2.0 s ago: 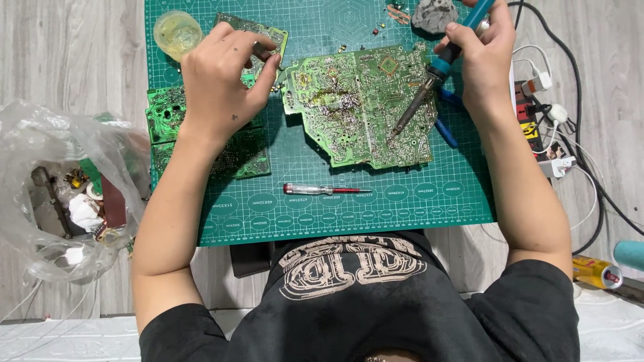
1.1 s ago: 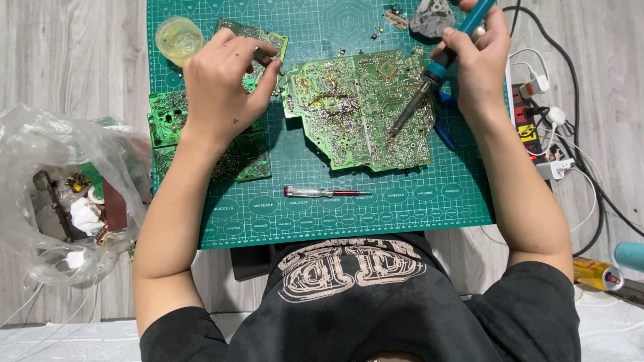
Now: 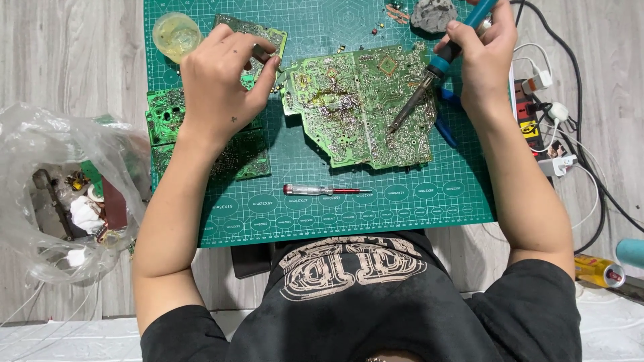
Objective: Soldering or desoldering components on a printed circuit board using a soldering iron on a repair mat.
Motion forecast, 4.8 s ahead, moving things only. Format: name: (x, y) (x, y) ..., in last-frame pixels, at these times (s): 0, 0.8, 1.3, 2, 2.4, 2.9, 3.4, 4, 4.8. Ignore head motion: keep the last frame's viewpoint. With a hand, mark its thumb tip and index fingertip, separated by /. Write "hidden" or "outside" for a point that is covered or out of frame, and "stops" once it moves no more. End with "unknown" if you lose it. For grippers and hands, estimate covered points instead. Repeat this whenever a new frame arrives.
teal-handled soldering iron: (444, 60) (444, 60) (443, 61) (445, 63) (449, 72) (453, 80) (458, 70) (448, 65) (449, 66)
right hand: (454, 28)/outside (454, 28)/outside (452, 29)/outside (457, 24)/outside (471, 42)/(482, 2) (476, 62)/outside (479, 35)/outside (465, 29)/outside (467, 32)/outside

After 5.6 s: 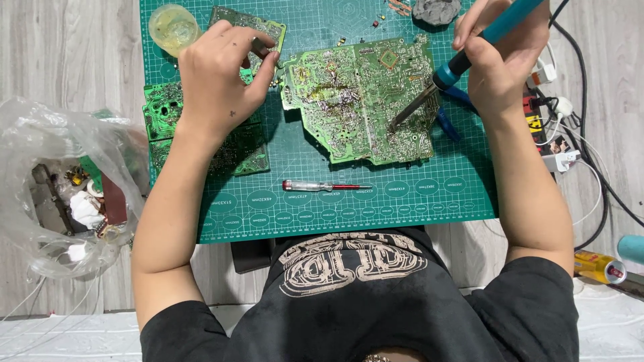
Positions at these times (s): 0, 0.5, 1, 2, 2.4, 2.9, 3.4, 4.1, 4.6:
teal-handled soldering iron: (453, 68) (452, 63) (453, 62) (452, 66) (470, 30) (447, 24) (425, 47) (424, 55) (423, 55)
right hand: (466, 39)/outside (467, 26)/outside (468, 25)/outside (469, 33)/outside outside outside/(479, 1) (436, 25)/(456, 36) (444, 26)/(452, 43) (441, 27)/(452, 45)

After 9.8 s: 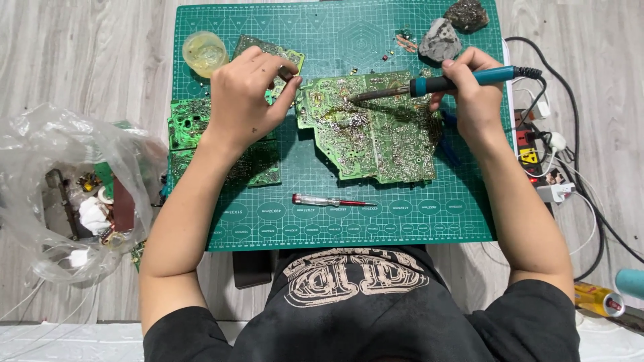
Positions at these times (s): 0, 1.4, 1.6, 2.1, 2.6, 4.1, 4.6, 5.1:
teal-handled soldering iron: (430, 85) (431, 81) (431, 78) (432, 77) (432, 79) (458, 61) (463, 67) (463, 67)
right hand: (448, 63)/(455, 79) (448, 60)/(456, 78) (448, 57)/(455, 76) (451, 57)/(456, 75) (451, 59)/(458, 77) (482, 38)/(483, 55) (495, 38)/(487, 53) (495, 38)/(486, 55)

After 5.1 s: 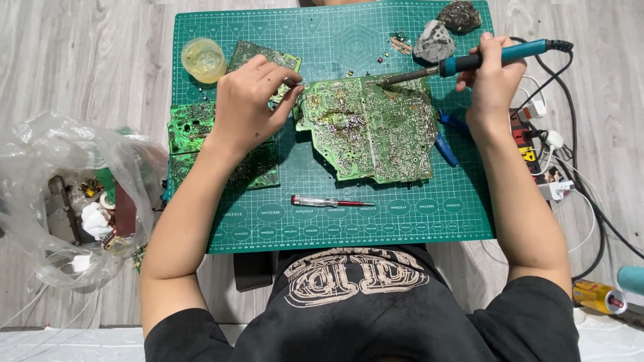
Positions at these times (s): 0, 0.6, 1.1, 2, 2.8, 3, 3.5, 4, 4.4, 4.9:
right hand: (488, 36)/(480, 53) (477, 39)/(471, 55) (477, 37)/(469, 54) (475, 40)/(470, 54) (475, 41)/(470, 55) (472, 40)/(470, 55) (477, 40)/(476, 52) (479, 40)/(477, 54) (478, 40)/(480, 54) (474, 41)/(474, 55)

